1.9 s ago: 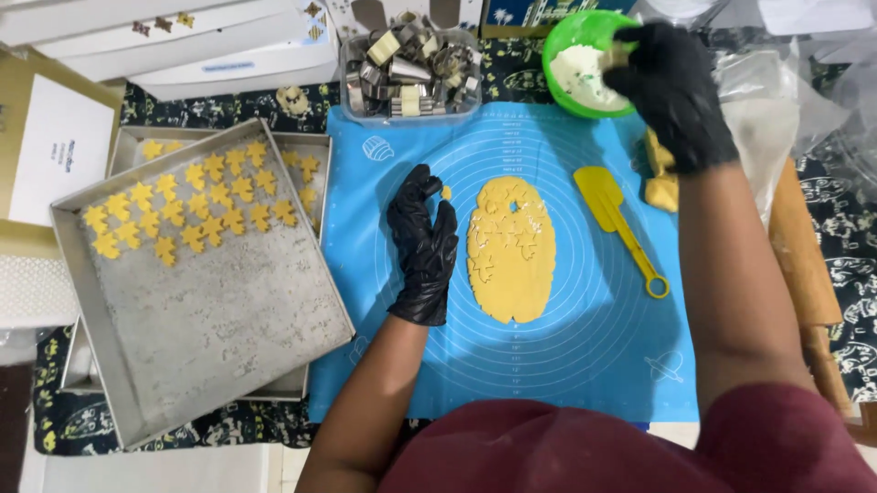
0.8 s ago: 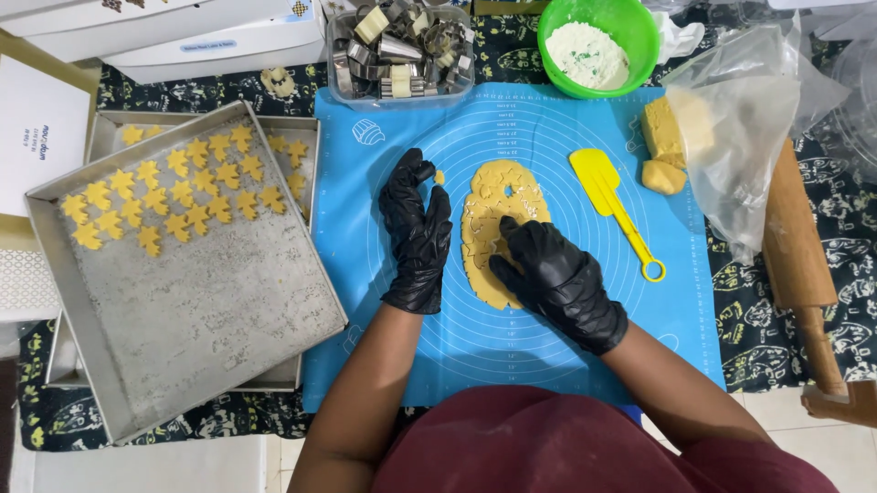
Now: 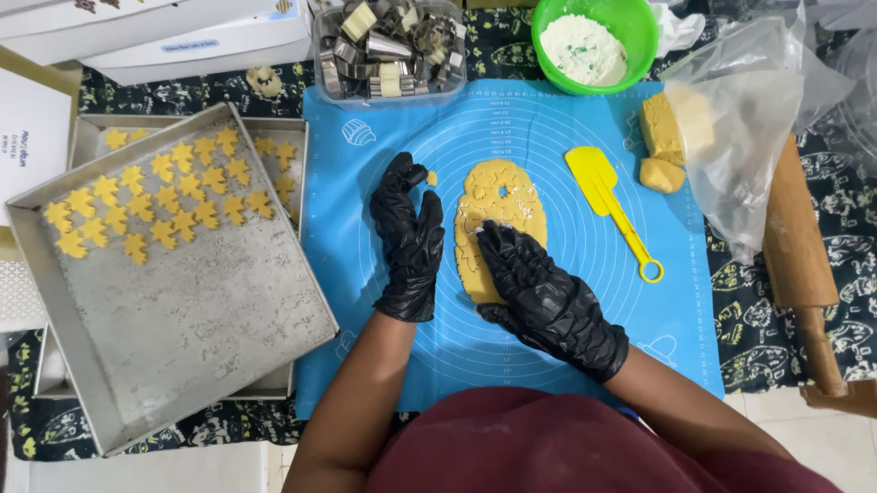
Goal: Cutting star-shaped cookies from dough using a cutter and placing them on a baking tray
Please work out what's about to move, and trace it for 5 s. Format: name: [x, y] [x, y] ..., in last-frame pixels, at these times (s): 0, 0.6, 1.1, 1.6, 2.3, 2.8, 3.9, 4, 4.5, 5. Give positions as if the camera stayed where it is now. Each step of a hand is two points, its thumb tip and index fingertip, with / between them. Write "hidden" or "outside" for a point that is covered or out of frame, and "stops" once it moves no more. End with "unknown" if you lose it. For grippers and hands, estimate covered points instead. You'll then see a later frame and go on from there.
star-shaped cookie cutter: [498, 253] [498, 253] [496, 254] [532, 232] [635, 56] [600, 36] [593, 29] [580, 47] [583, 41] [609, 19]
right hand: [478, 307]/[483, 240] [501, 277]/[509, 205] [490, 276]/[499, 195] [524, 254]/[550, 175] [628, 74]/[622, 32] [602, 45]/[593, 7] [583, 16]/[591, 13] [572, 40]/[582, 12] [579, 58]/[581, 18] [609, 28]/outside

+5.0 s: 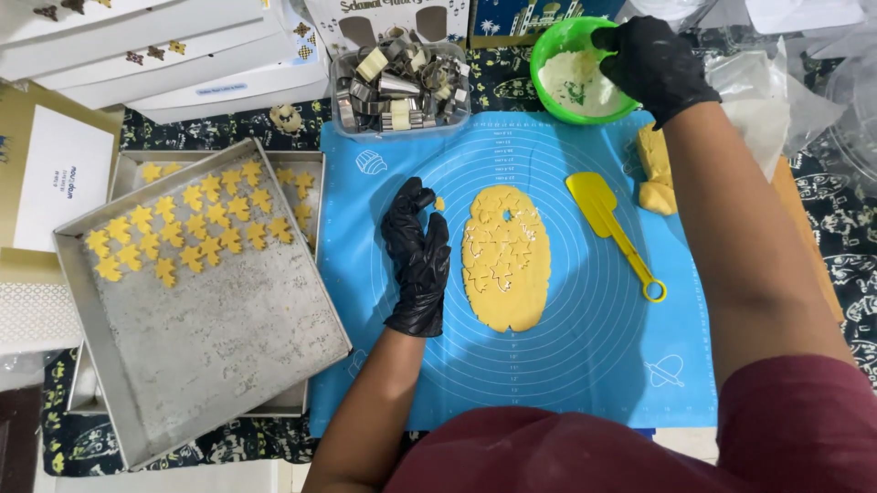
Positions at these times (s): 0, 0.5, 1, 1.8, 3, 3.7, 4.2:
star-shaped cookie cutter: [603, 58] [579, 78] [586, 73] [564, 213] [541, 264] stops
right hand: [603, 65]/[597, 33] [577, 86]/[578, 73] [588, 83]/[590, 72] [554, 223]/[560, 197] [540, 283]/[545, 234] stops

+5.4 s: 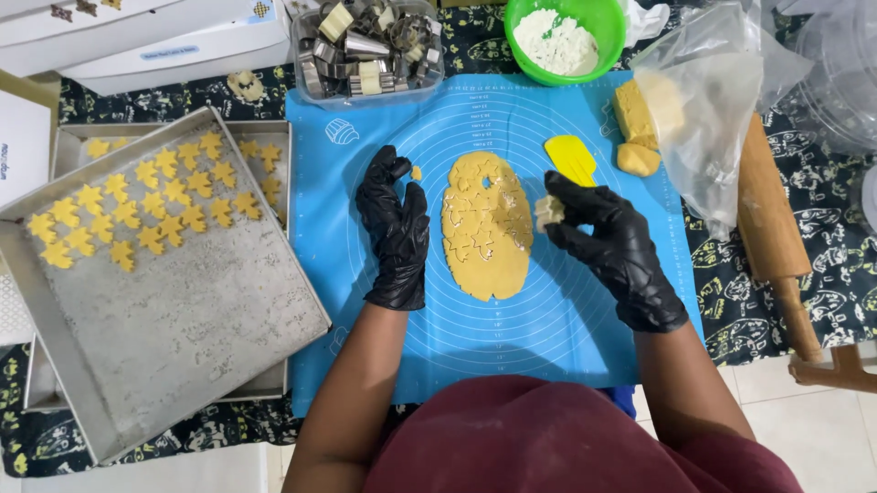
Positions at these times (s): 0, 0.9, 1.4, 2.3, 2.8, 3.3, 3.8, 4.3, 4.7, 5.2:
star-shaped cookie cutter: [548, 212] [502, 253] [498, 255] [584, 27] [542, 39] [552, 29] [460, 282] [461, 280] [461, 278] [470, 275]
right hand: [532, 237]/[545, 195] [500, 272]/[495, 234] [498, 279]/[493, 237] [581, 44]/[586, 0] [540, 58]/[540, 25] [551, 49]/[554, 26] [468, 302]/[457, 271] [466, 299]/[449, 269] [482, 302]/[466, 275] [475, 293]/[456, 252]

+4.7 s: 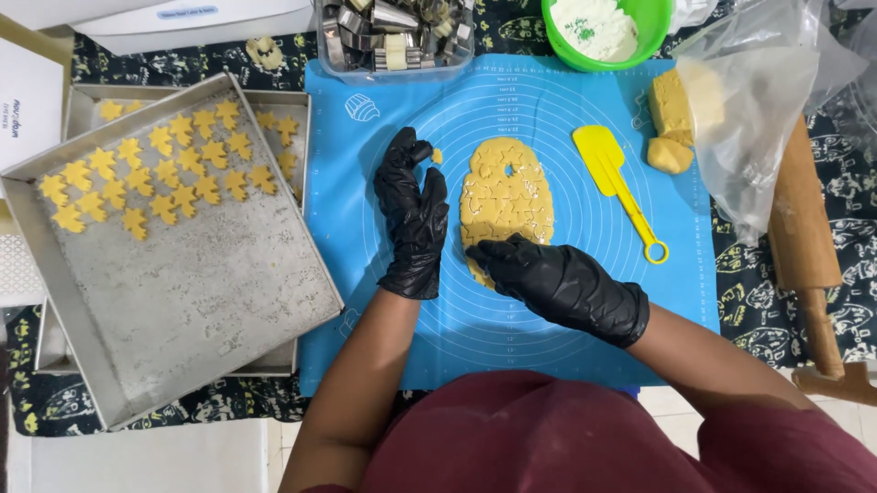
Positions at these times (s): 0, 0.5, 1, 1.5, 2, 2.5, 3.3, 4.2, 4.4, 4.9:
star-shaped cookie cutter: [485, 267] [498, 265] [544, 257] [516, 276] [514, 275] [514, 274] [555, 252] [628, 137] stops
left hand: [432, 174]/[414, 145] [435, 170]/[418, 139] [434, 169]/[419, 139] [434, 168]/[419, 136] [431, 167]/[414, 135] [430, 173]/[411, 141] [438, 163]/[421, 138] [448, 174]/[435, 140] [451, 172]/[441, 146] [447, 171]/[434, 154]
right hand: [505, 294]/[490, 265] [502, 284]/[486, 241] [544, 274]/[532, 238] [526, 289]/[505, 248] [528, 293]/[504, 254] [530, 286]/[505, 252] [550, 278]/[550, 239] [626, 158]/[631, 128] [626, 155]/[631, 124] [630, 147]/[641, 115]

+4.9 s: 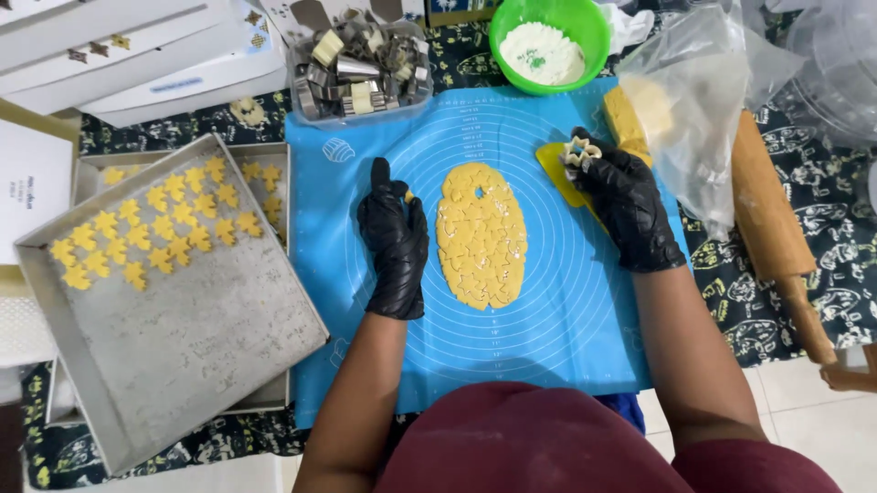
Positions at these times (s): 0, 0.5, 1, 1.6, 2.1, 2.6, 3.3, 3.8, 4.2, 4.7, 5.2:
star-shaped cookie cutter: [580, 153] [570, 128] stops
yellow spatula: [577, 194] [577, 194] [577, 194] [571, 189] [567, 178] [539, 181] [532, 173] [531, 173] [528, 174] [522, 181] [520, 188]
left hand: [418, 199]/[403, 184] [430, 194]/[424, 176] [432, 195]/[425, 175] [428, 198]/[391, 160] [438, 194]/[413, 162] [445, 198]/[400, 150] [436, 195]/[396, 167] [433, 190]/[389, 163] [427, 194]/[383, 163] stops
right hand: [578, 160]/[585, 131] [594, 167]/[602, 136] [580, 216]/[600, 176] [566, 204]/[585, 174] [562, 188]/[575, 168] [543, 197]/[554, 170] [558, 180]/[578, 147] [553, 187]/[543, 148] [551, 185]/[545, 159] [536, 196]/[530, 169] [531, 206]/[529, 181]

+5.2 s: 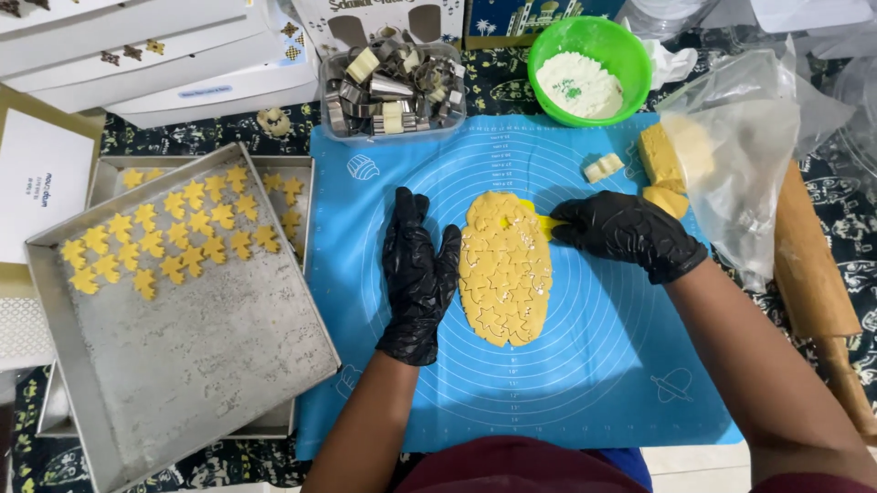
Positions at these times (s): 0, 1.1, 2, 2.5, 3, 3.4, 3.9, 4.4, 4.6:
left hand: [454, 229]/[421, 196] [454, 228]/[427, 200] [455, 223]/[424, 196] [455, 223]/[423, 196] [455, 224]/[426, 196] [456, 224]/[422, 195] [455, 228]/[425, 197] [457, 210]/[448, 184] [439, 203]/[461, 184]
right hand: [561, 245]/[559, 219] [546, 235]/[550, 212] [554, 236]/[554, 217] [558, 235]/[556, 216] [560, 232]/[558, 212] [558, 221]/[558, 208] [561, 220]/[558, 199] [556, 232]/[552, 201] [564, 235]/[559, 208]

